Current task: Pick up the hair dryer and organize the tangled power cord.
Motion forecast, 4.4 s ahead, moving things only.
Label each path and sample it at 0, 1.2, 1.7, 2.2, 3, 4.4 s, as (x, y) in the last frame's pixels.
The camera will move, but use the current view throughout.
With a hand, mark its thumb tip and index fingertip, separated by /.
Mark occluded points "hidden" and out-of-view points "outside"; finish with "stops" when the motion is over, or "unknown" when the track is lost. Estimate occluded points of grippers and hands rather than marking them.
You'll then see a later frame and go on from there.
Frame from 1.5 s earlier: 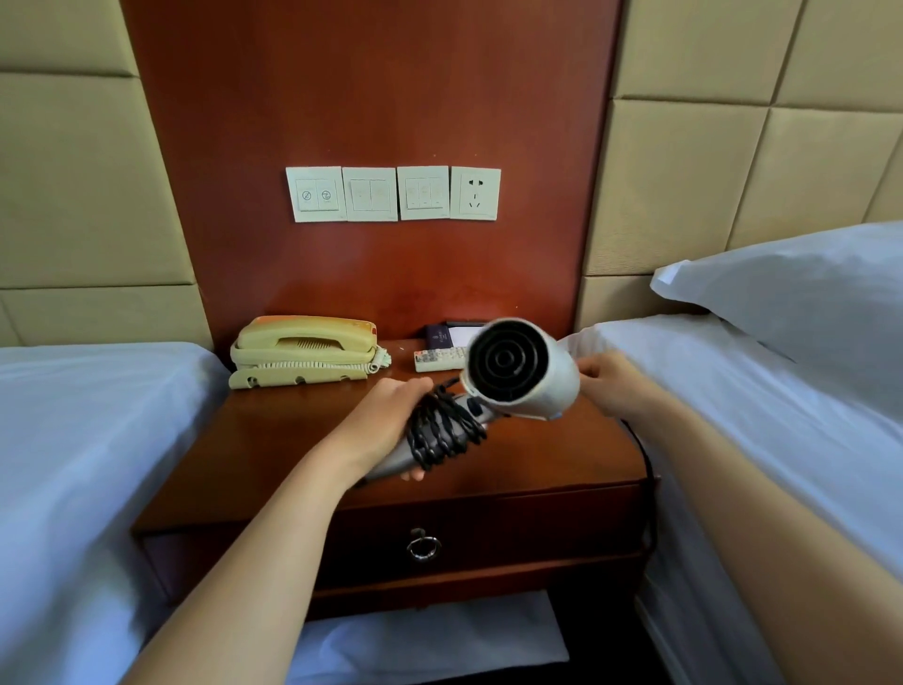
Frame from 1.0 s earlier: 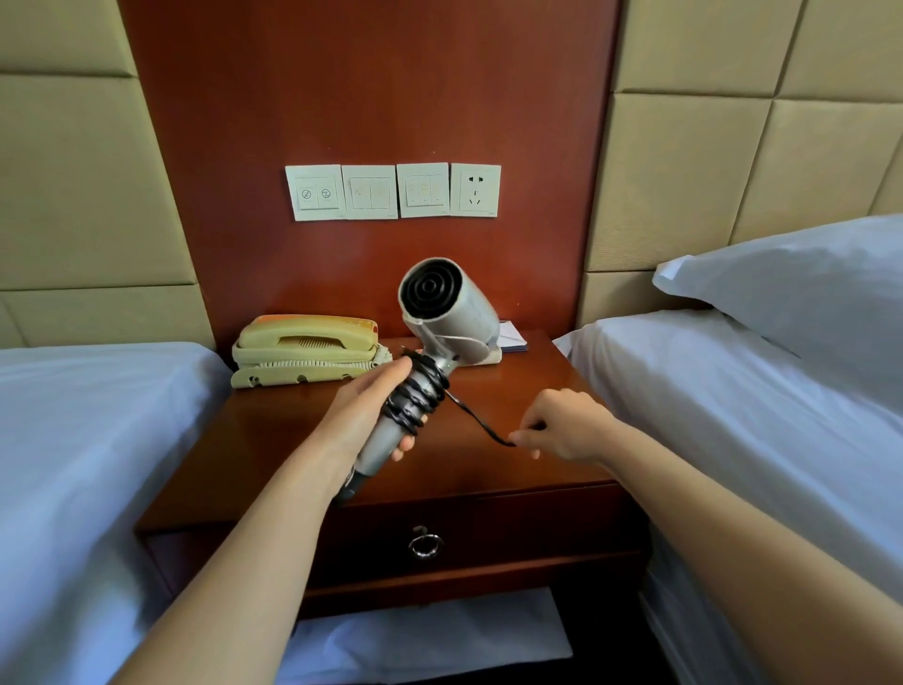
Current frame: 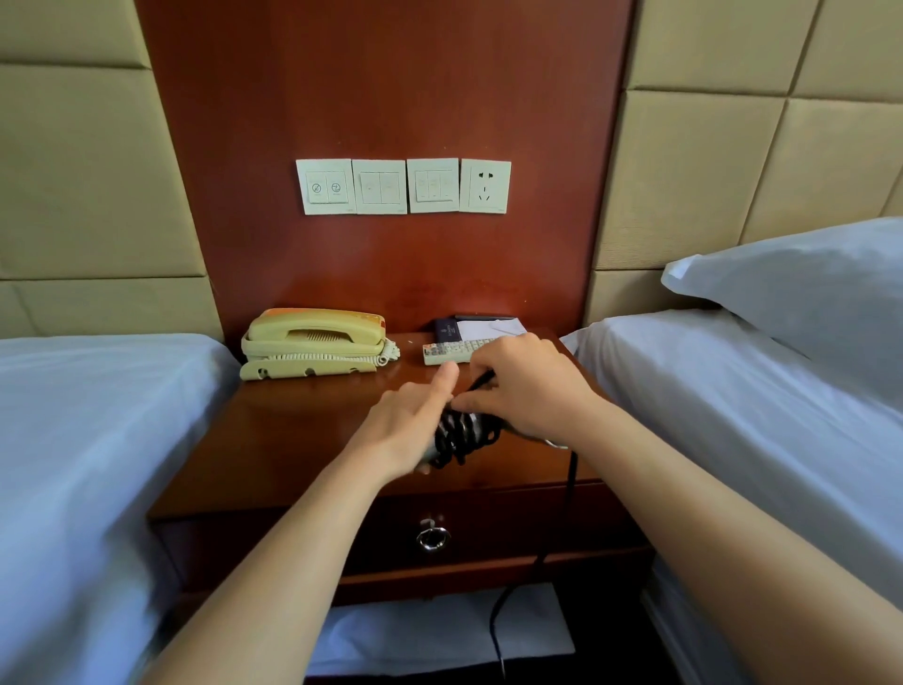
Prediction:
silver hair dryer with black cord: (477, 429) (475, 391) (419, 351) (459, 368) (463, 460) (518, 436)
left hand: (455, 353)/(462, 416) (440, 372)/(447, 421) (385, 367)/(406, 388) (426, 369)/(439, 395) (428, 371)/(447, 437) (447, 399)/(442, 441)
right hand: (444, 393)/(473, 382) (537, 393)/(546, 416) (464, 444)/(477, 463) (429, 423)/(436, 424) (421, 454)/(468, 446) (532, 382)/(548, 403)

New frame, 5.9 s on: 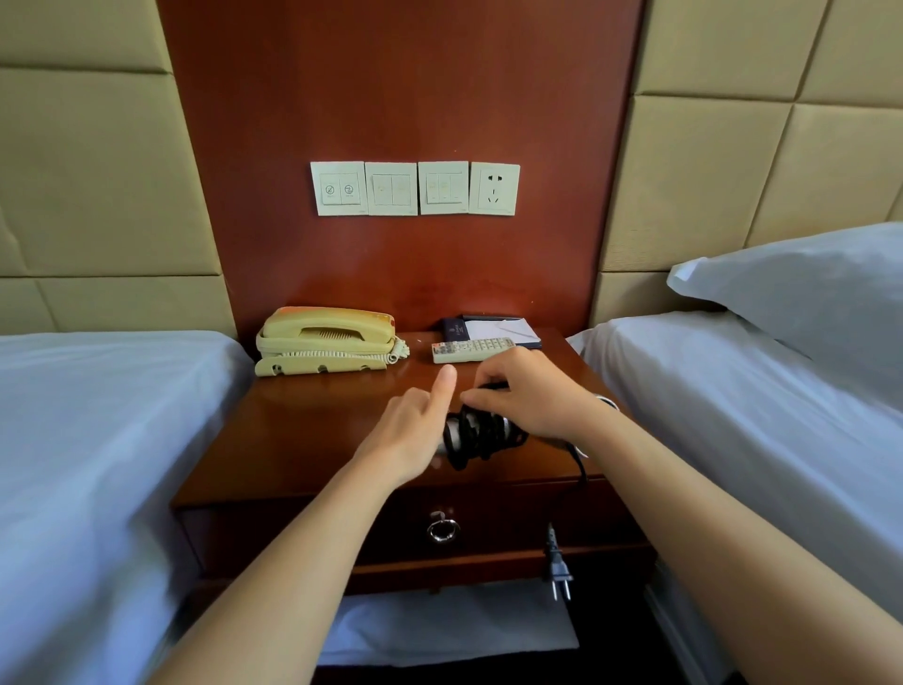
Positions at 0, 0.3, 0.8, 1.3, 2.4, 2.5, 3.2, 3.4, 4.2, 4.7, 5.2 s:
silver hair dryer with black cord: (497, 431) (528, 449) (534, 450) (488, 434) (451, 343) (440, 343) (516, 450) (528, 459) (454, 335) (453, 385) (448, 395)
left hand: (449, 361)/(442, 428) (511, 436)/(479, 441) (486, 404)/(456, 444) (442, 393)/(404, 430) (377, 372)/(404, 386) (365, 375)/(388, 391) (457, 372)/(421, 424) (460, 379)/(465, 434) (415, 338)/(457, 386) (419, 391)/(434, 432) (411, 408)/(409, 438)
right hand: (458, 394)/(482, 409) (459, 409)/(486, 424) (486, 397)/(474, 402) (509, 373)/(508, 399) (480, 441)/(486, 463) (465, 444)/(472, 464) (481, 389)/(509, 392) (498, 381)/(503, 394) (482, 405)/(461, 409) (477, 390)/(466, 393) (444, 399)/(449, 411)

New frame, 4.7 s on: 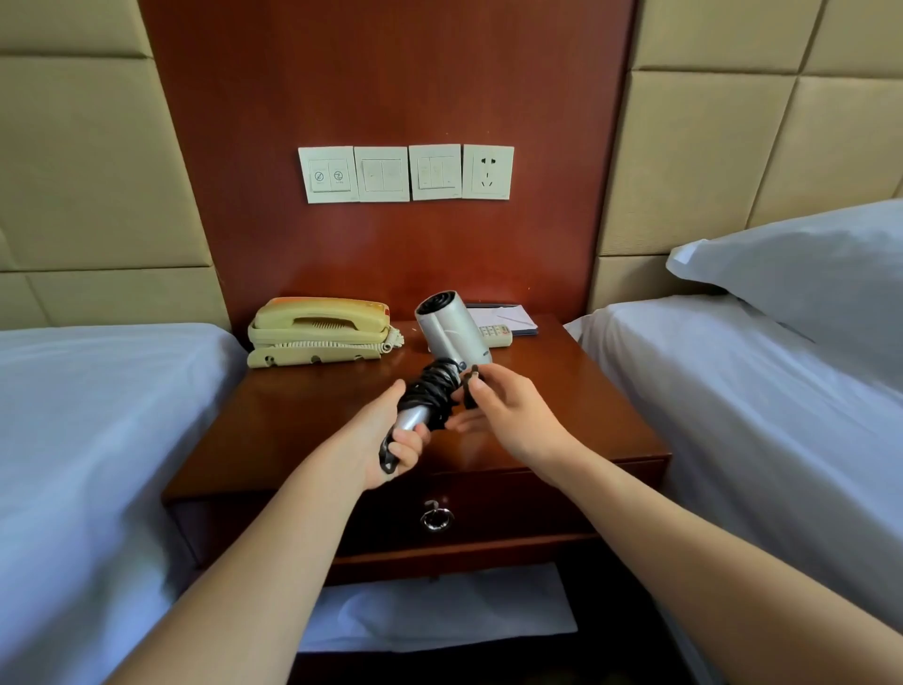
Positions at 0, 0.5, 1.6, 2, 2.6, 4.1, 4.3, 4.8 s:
silver hair dryer with black cord: (444, 373) (440, 384) (423, 399) (453, 397) (458, 410) (436, 413) (434, 416) (421, 409)
left hand: (410, 380)/(426, 421) (403, 397)/(402, 427) (405, 382)/(406, 383) (443, 402)/(445, 412) (449, 399)/(441, 397) (420, 417)/(415, 430) (415, 420)/(417, 432) (394, 388)/(395, 398)
right hand: (468, 378)/(457, 381) (434, 388)/(440, 400) (444, 375)/(443, 396) (455, 353)/(467, 365) (447, 387)/(463, 392) (449, 399)/(453, 399) (453, 404)/(454, 395) (435, 395)/(425, 367)

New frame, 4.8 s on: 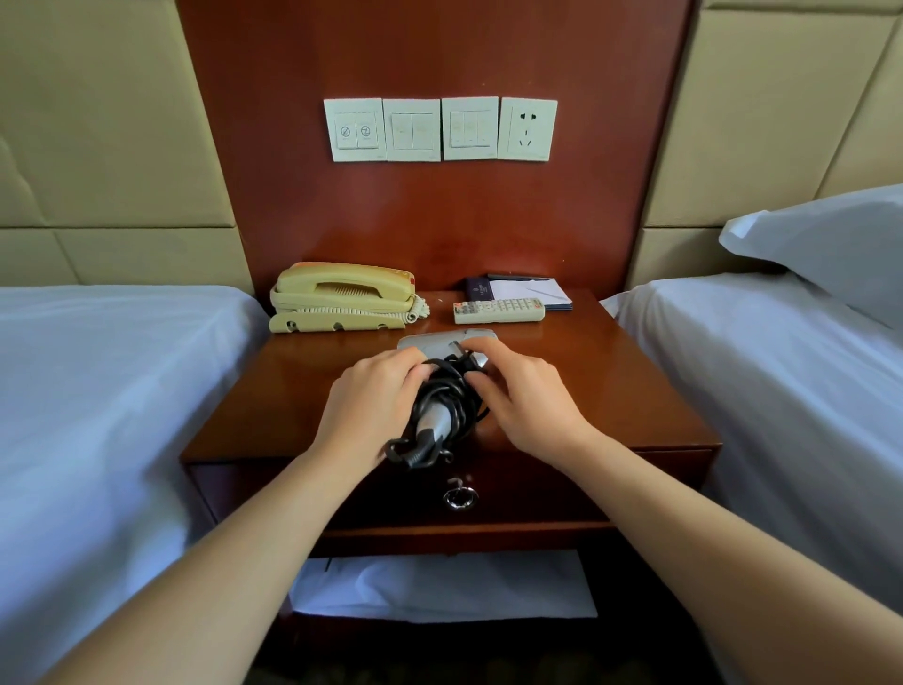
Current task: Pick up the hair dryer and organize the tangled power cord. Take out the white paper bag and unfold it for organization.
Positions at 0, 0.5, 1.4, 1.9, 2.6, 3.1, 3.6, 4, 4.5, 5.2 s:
silver hair dryer with black cord: (449, 381) (443, 382) (440, 404) (443, 404) (473, 389) (530, 350) (559, 356) stops
left hand: (421, 358)/(421, 368) (418, 348)/(428, 363) (431, 370)/(424, 409) (435, 388)/(426, 431) (456, 369)/(440, 414) (522, 355)/(523, 361) (537, 357)/(541, 388) (562, 467)/(555, 451) (445, 619)/(444, 643) (416, 618)/(403, 630)
right hand: (464, 367)/(454, 337) (461, 375)/(419, 355) (436, 392)/(441, 416) (446, 396)/(446, 419) (496, 393)/(487, 409) (565, 361)/(551, 359) (607, 359)/(597, 356) (598, 467)/(595, 493) (536, 629)/(532, 652) (476, 621)/(475, 629)

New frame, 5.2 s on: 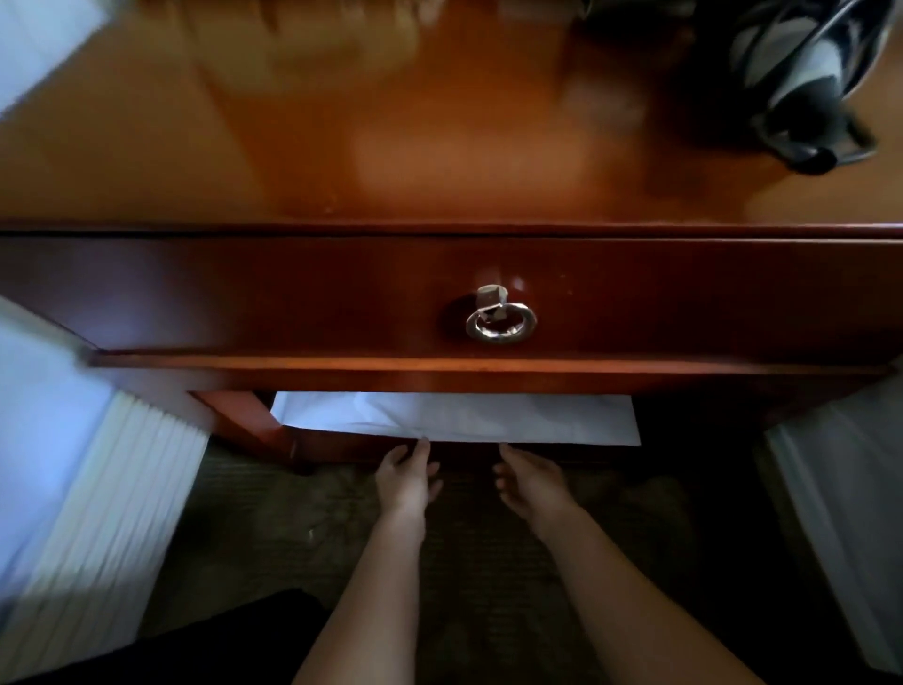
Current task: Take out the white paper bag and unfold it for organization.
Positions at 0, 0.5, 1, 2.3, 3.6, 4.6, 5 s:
left hand: (427, 441)/(413, 447) (427, 411)/(427, 420) (423, 447)/(422, 456) unknown
right hand: (499, 449)/(496, 456) (482, 424)/(481, 439) (516, 446)/(522, 453) unknown

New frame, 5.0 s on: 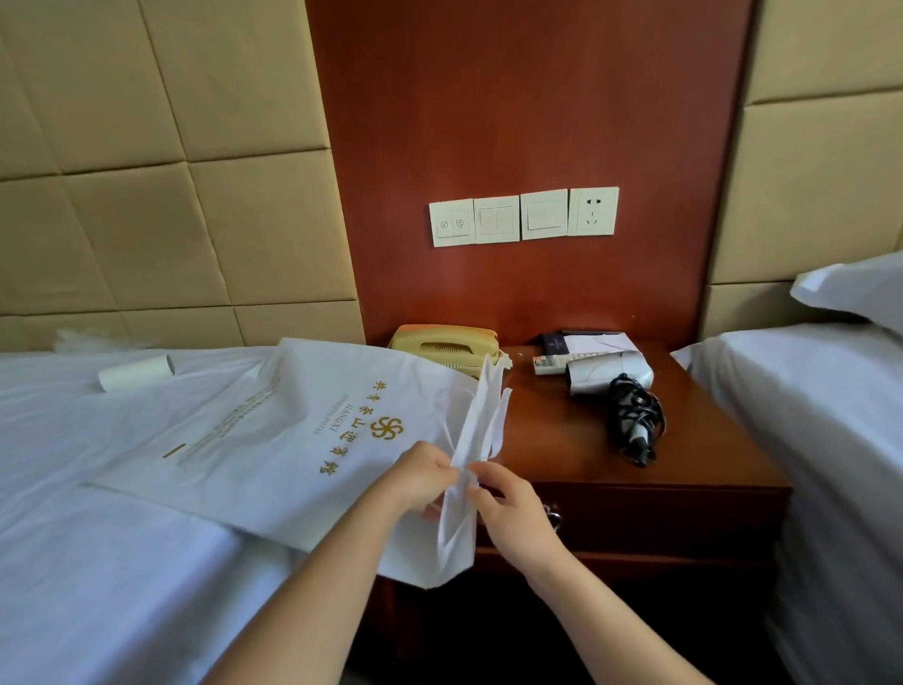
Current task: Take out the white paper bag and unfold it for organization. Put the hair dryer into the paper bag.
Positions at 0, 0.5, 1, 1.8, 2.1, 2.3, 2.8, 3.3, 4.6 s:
silver hair dryer with black cord: (625, 397) (625, 397) (625, 397) (625, 397) (625, 397) (625, 397) (614, 384) (617, 394) (600, 406)
white paper bag with gold logo: (322, 441) (323, 446) (319, 448) (365, 411) (337, 400) (337, 443) (381, 474) (377, 472) (387, 478)
left hand: (456, 476)/(460, 490) (419, 477)/(407, 469) (420, 467)/(412, 465) (285, 297)/(278, 324) (260, 267)/(230, 304) (293, 292)/(250, 312) (392, 324)/(366, 358) (362, 318)/(342, 345) (375, 336)/(355, 357)
right hand: (466, 488)/(456, 474) (487, 478)/(484, 470) (438, 487)/(427, 449) (421, 467)/(426, 443) (413, 446)/(419, 428) (428, 422)/(421, 407) (606, 394)/(621, 377) (604, 402)/(641, 391) (589, 417)/(623, 400)

